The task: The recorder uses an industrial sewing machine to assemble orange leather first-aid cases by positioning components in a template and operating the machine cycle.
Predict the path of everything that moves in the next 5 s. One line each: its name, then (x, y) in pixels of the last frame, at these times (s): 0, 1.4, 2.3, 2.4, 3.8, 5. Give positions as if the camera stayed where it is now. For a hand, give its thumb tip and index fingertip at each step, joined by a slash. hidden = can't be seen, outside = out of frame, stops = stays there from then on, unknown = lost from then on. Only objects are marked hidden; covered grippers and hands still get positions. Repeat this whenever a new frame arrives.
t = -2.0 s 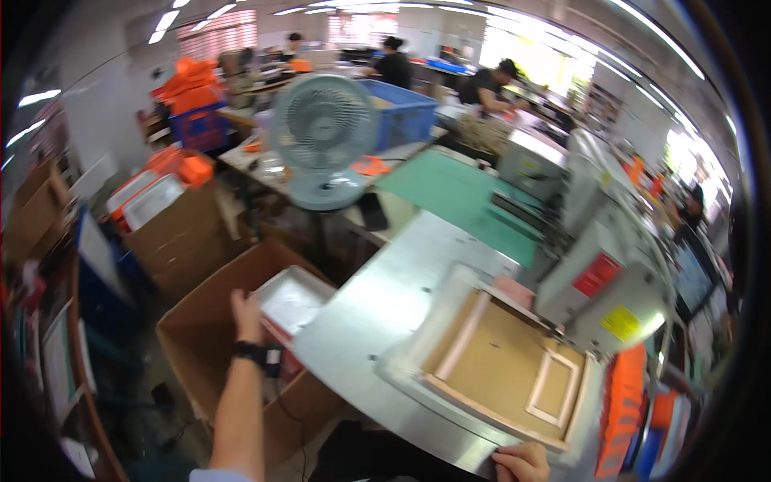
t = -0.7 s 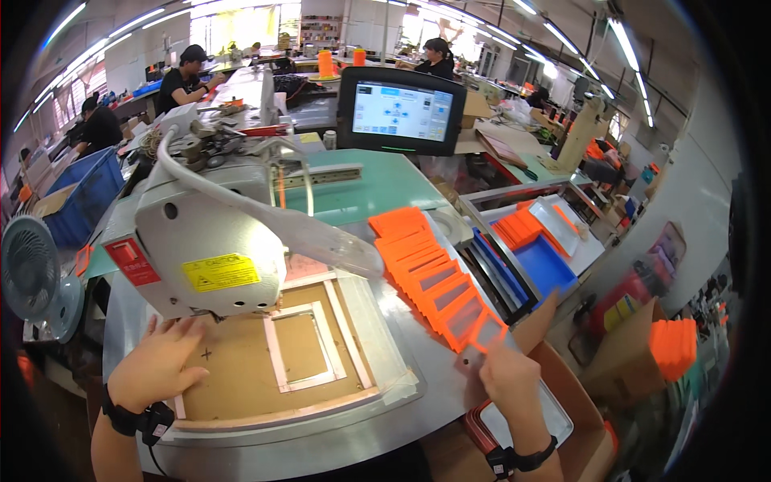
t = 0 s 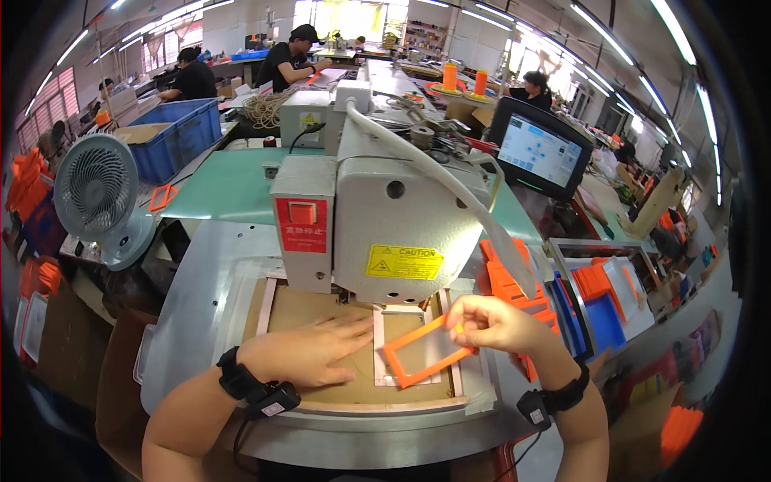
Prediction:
orange rectangular window frame: (428, 351) (405, 343) (405, 356) (405, 354) (405, 343) (410, 345)
left hand: (350, 378)/(373, 329) (374, 376)/(385, 333) (377, 384)/(372, 355) (376, 380)/(375, 350) (358, 387)/(391, 368) (325, 350)/(363, 350)
right hand: (458, 341)/(450, 330) (416, 328)/(411, 316) (438, 357)/(437, 349) (436, 356)/(435, 347) (432, 371)/(421, 344) (571, 479)/(573, 478)

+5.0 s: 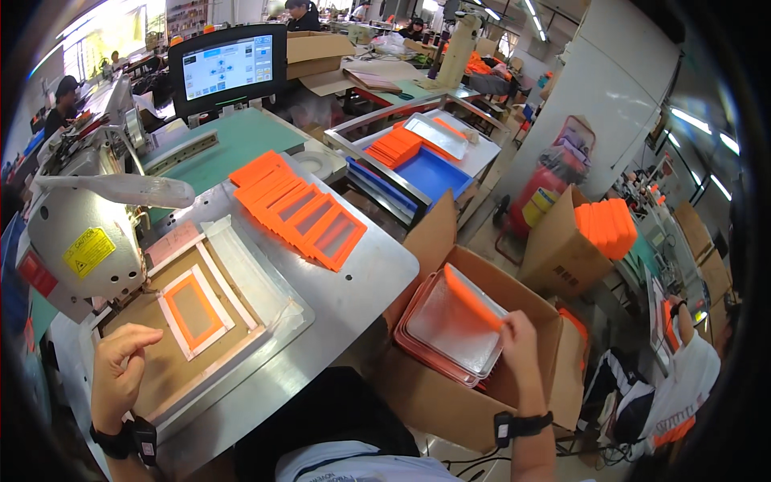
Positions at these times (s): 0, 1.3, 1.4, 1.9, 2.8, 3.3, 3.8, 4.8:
orange case panel with silver lining: (460, 316) (131, 339) (137, 339) (160, 340) (175, 339) (175, 337) (176, 325) (172, 337)
left hand: (137, 358)/(157, 340) (132, 413)/(117, 398) (139, 414)/(128, 399) (158, 419)/(158, 404) (180, 391)/(161, 330) (191, 395)/(168, 338) (188, 412)/(171, 349) (203, 395)/(198, 339)
right hand: (504, 326)/(505, 324) (248, 313)/(234, 301) (253, 317)/(239, 308) (267, 330)/(251, 324) (270, 347)/(249, 331) (268, 348)/(251, 333) (243, 287)/(229, 288) (265, 328)/(230, 283)

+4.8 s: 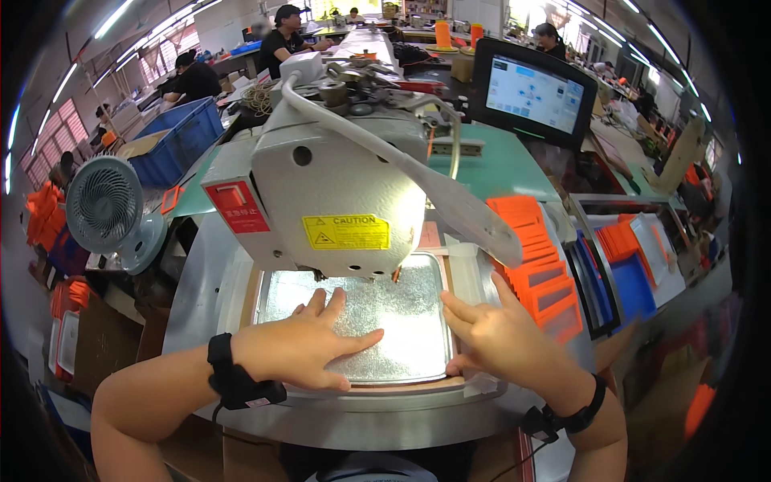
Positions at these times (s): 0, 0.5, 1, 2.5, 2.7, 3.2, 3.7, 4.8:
orange case panel with silver lining: (359, 325) (350, 327) (354, 329) (333, 292) (339, 291) (361, 296) (370, 293) (345, 313)
left hand: (347, 387)/(379, 338) (345, 390)/(377, 338) (350, 388)/(382, 338) (310, 328)/(335, 284) (312, 318)/(338, 268) (346, 315)/(348, 279) (351, 316)/(345, 281) (266, 316)/(267, 275)
right hand: (453, 369)/(449, 312) (451, 371)/(449, 316) (455, 370)/(454, 316) (405, 317)/(405, 271) (410, 309)/(409, 266) (448, 302)/(435, 257) (446, 301)/(437, 254) (441, 347)/(447, 315)

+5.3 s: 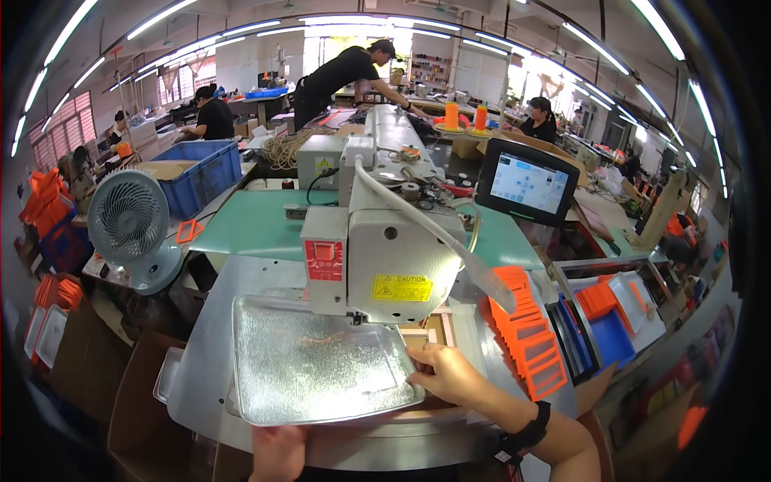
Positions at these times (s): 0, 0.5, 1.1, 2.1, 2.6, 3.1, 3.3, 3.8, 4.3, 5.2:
orange case panel with silver lining: (323, 361) (297, 351) (240, 340) (266, 340) (262, 334) (139, 344) (96, 358) (140, 396) (165, 369) (165, 369)
left hand: (293, 418)/(283, 384) (300, 397)/(286, 370) (230, 404)/(229, 376) (261, 382)/(245, 343) (264, 373)/(243, 343) (182, 391)/(169, 371) (148, 398)/(138, 383) (149, 410)/(135, 406) (146, 380)/(143, 373) (344, 394)/(360, 358)
right hand: (409, 381)/(409, 360) (390, 381)/(383, 352) (429, 347)/(429, 346) (451, 325)/(453, 326) (436, 311)/(438, 316) (409, 381)/(400, 369) (411, 380)/(400, 370) (413, 374)/(401, 366) (405, 399)/(388, 383) (531, 302)/(519, 283)

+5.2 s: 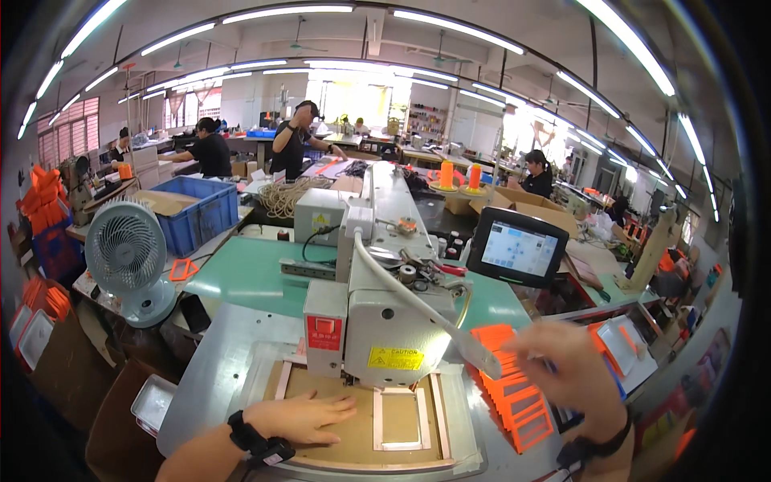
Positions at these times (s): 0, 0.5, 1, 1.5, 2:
orange rectangular window frame: (531, 431) (531, 431) (531, 431) (533, 429) (564, 410)
right hand: (519, 368)/(508, 351) (391, 210)/(401, 227) (562, 341)/(565, 324) (515, 452)/(539, 429) (578, 420)/(581, 409)

